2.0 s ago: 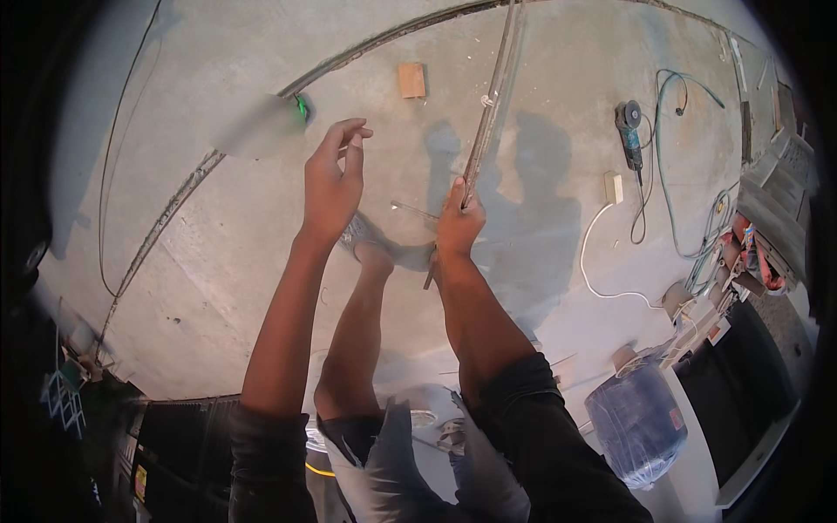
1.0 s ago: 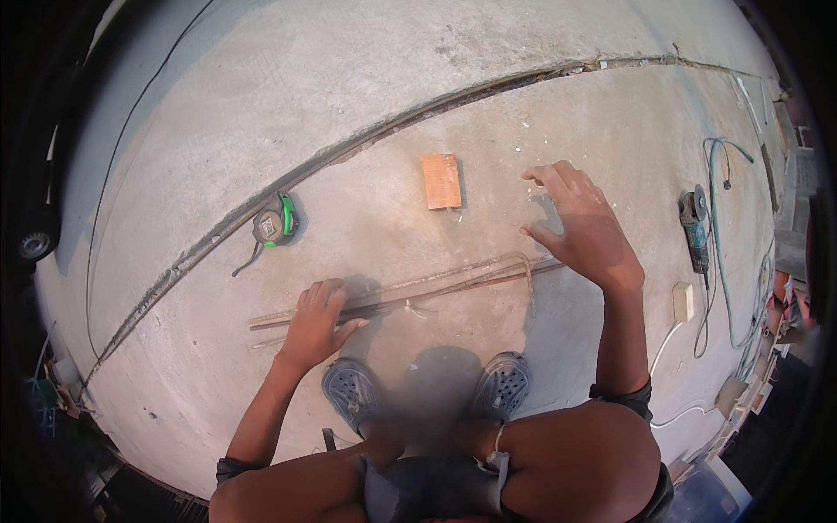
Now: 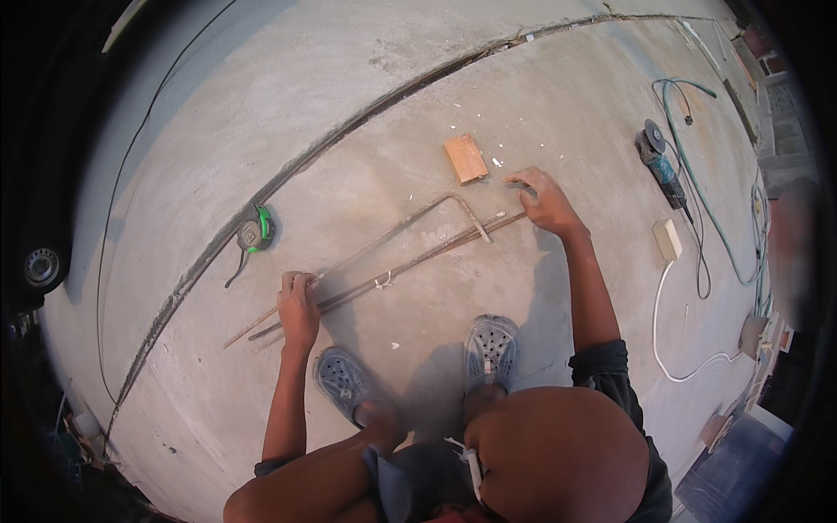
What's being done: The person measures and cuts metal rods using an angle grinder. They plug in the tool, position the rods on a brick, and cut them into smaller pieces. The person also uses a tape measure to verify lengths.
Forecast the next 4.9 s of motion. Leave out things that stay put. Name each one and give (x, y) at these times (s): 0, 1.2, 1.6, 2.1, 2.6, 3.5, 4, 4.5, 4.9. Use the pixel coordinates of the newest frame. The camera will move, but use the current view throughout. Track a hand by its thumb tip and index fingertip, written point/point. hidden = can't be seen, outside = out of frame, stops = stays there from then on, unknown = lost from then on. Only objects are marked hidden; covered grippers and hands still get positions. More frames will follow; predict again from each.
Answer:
long straight rusty rod: (399, 271) (391, 299) (387, 254) (381, 189) (367, 204) (436, 171) (449, 164) (441, 163) (442, 162)
L-shaped metal rod: (373, 245) (402, 223) stops
metal rod with white tie: (388, 278) (388, 278) (388, 278) (388, 278) (388, 278) (388, 278) (388, 278) (394, 304) (365, 308)
orange brick: (466, 158) (466, 158) (466, 158) (463, 159) (483, 156) (473, 162) stops
left hand: (312, 285)/(312, 279) (354, 310)/(354, 303) (343, 275)/(349, 264) (328, 232)/(335, 217) (305, 257)/(312, 245) (383, 196)/(387, 188) (408, 186)/(414, 178) (392, 193)/(396, 185) (395, 187)/(395, 184)
right hand: (512, 198)/(506, 172) (520, 252)/(521, 240) (535, 199)/(532, 190) (461, 184)/(475, 152) (468, 169)/(505, 131) (465, 227)/(488, 197) (466, 262)/(471, 242) (452, 300)/(453, 284) (416, 297)/(417, 285)

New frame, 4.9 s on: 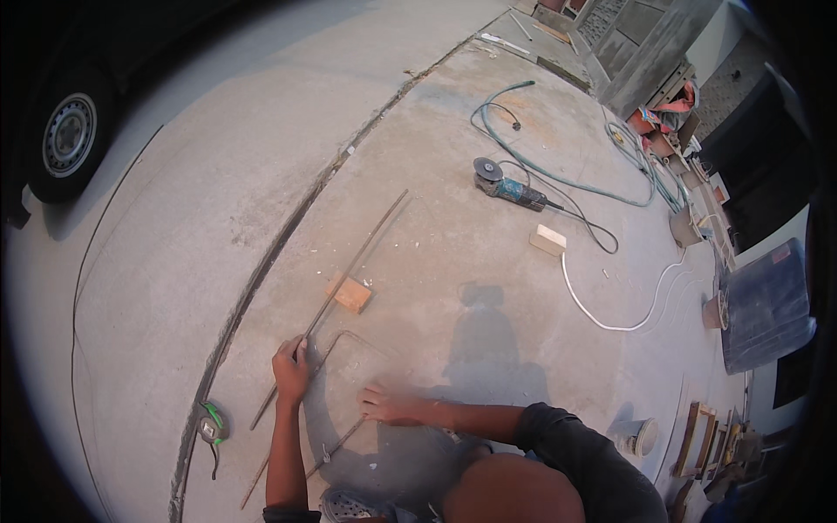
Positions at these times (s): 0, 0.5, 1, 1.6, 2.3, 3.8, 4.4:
long straight rusty rod: (326, 306) (342, 280) stops
blue and black angle grinder: (509, 190) (509, 190) (509, 190) (509, 190) (509, 190) (439, 206) (309, 238)
cream power strip: (548, 239) (548, 239) (549, 240) (589, 274) stops
black grinder cord with plug: (517, 126) (517, 126) (517, 126) (517, 126) (526, 123) (500, 200) (500, 200)
left hand: (303, 342)/(303, 338) (267, 369)/(264, 359) (221, 399)/(218, 384) (345, 407)/(355, 397) (542, 269)/(542, 274) (464, 212)/(429, 194) (304, 250)/(298, 234)
right hand: (370, 419)/(366, 410) (420, 374)/(414, 371) (542, 257)/(546, 233) (549, 198)/(552, 187) (643, 267)/(644, 272) (460, 275)/(458, 235) (531, 169)/(537, 156)

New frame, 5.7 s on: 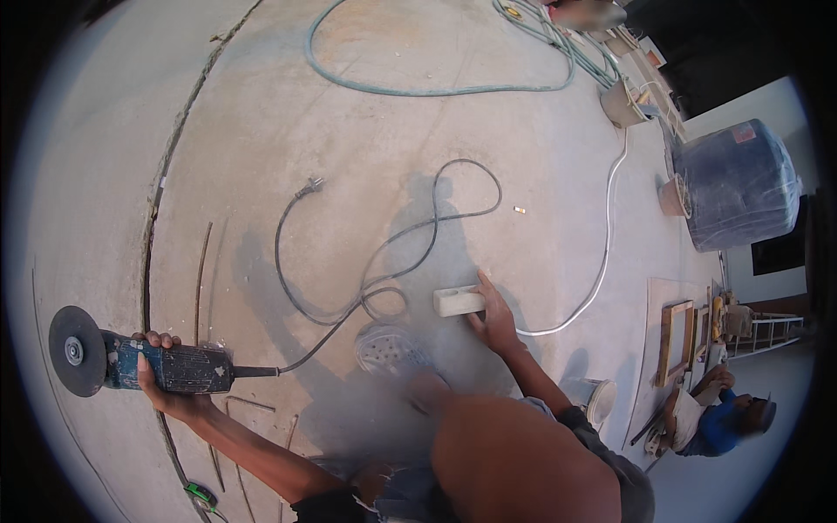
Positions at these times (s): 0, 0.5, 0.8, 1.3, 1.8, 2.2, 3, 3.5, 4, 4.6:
blue and black angle grinder: (141, 363) (153, 356) (145, 357) (156, 354) (163, 357) (165, 363) (170, 356) (175, 343) (195, 315) (213, 316)
cream power strip: (459, 301) (572, 228) (685, 48) (490, 315) (481, 287) (476, 295) stops
black grinder cord with plug: (311, 187) (311, 187) (311, 187) (311, 187) (311, 187) (311, 187) (528, 235) (791, 198) (465, 299) (472, 297)
left hand: (141, 362)/(139, 338) (154, 348)/(154, 329) (149, 349)/(150, 328) (159, 350)/(160, 331) (169, 357)/(168, 336) (175, 365)/(172, 340) (186, 363)/(172, 322) (190, 342)/(179, 313) (197, 307)/(211, 296) (222, 300)/(233, 294)
right hand: (469, 308)/(476, 279) (576, 232)/(578, 216) (660, 107)/(695, 51) (496, 331)/(487, 301) (480, 310)/(479, 259) (374, 228)/(367, 203) (540, 233)/(540, 222) (801, 167)/(794, 143) (489, 296)/(489, 286) (489, 286)/(507, 296)

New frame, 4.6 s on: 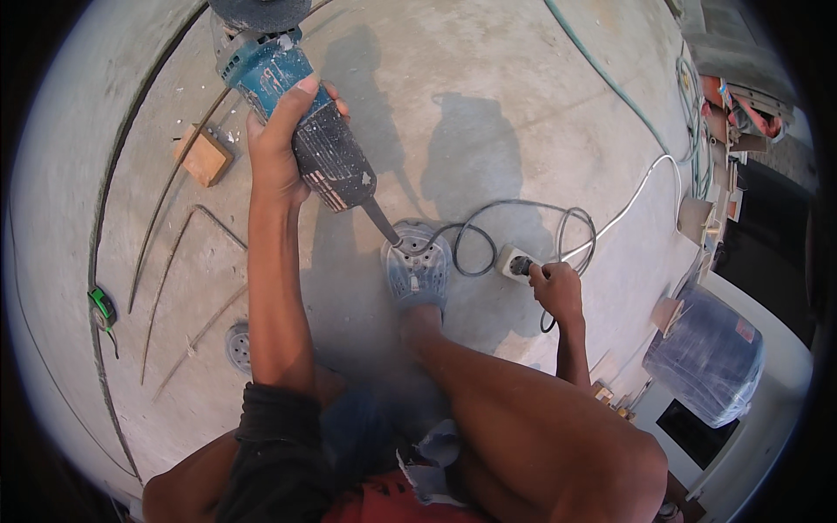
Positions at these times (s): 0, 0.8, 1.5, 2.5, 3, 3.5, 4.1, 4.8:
blue and black angle grinder: (288, 94) (427, 7) (446, 82) (428, 101) (441, 119) (422, 115) (536, 150) (526, 80)
cream power strip: (519, 264) (519, 264) (519, 264) (528, 277) (527, 258) (598, 181) (603, 190) (603, 190)
black grinder cord with plug: (522, 265) (520, 266) (517, 267) (524, 271) (535, 261) (604, 170) (611, 180) (611, 180)
left hand: (309, 84)/(320, 87) outside/(469, 11) (460, 40)/(474, 68) (450, 86)/(462, 101) (467, 127)/(459, 125) (458, 124)/(454, 119) (561, 202)/(565, 157) (568, 125)/(505, 45)
right hand: (532, 265)/(536, 283) (519, 263)/(531, 276) (517, 268)/(524, 280) (518, 281)/(520, 280) (535, 256)/(538, 270) (610, 154)/(619, 171) (531, 221)/(496, 184) (453, 130)/(500, 86)

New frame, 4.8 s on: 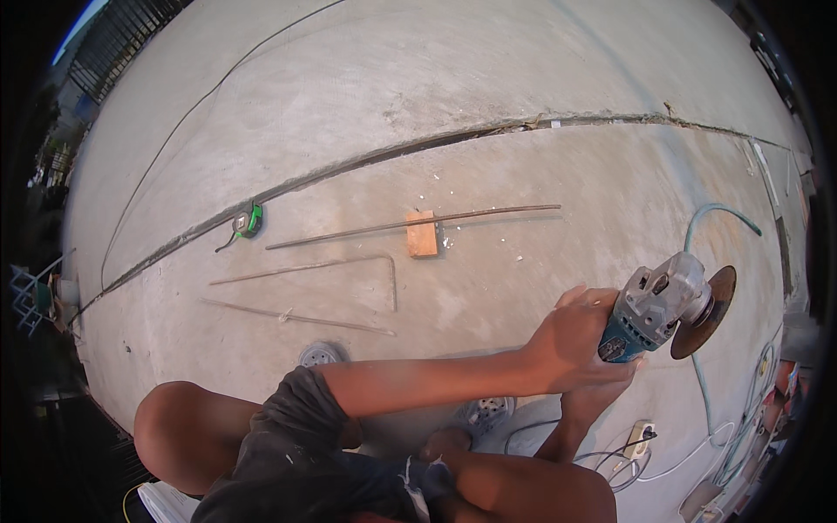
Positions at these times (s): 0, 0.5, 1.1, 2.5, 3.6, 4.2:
long straight rusty rod: (413, 222) (413, 222) (402, 234) (427, 235) (408, 230) (404, 227)
blue and black angle grinder: (628, 333) (584, 354) (582, 398) (539, 366) (510, 339) (500, 337)
left hand: (632, 367)/(629, 309) (335, 262)/(333, 244) (363, 248)/(365, 240) (436, 269)/(436, 214) (395, 237)/(396, 233) (445, 401)/(460, 359)
right hand: (575, 341)/(614, 330) (547, 369)/(564, 355) (537, 402)/(572, 392) (495, 384)/(524, 364) (471, 360)/(490, 347) (465, 354)/(474, 350)

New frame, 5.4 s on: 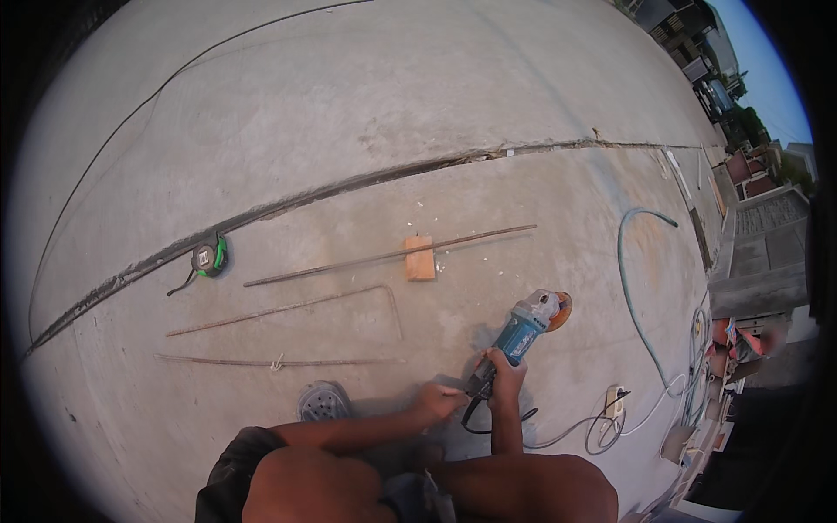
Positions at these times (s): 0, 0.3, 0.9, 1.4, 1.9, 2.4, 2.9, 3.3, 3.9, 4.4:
blue and black angle grinder: (517, 339) (518, 341) (510, 320) (488, 307) (479, 312) stops
left hand: (472, 396)/(466, 400) (484, 394)/(472, 408) (341, 261)/(335, 254) (354, 275)/(344, 273) (357, 278)/(347, 276) stops
right hand: (492, 350)/(491, 350) (493, 351)/(493, 351) (491, 345)/(496, 341) (475, 333)/(481, 325) (467, 340)/(473, 330) stops

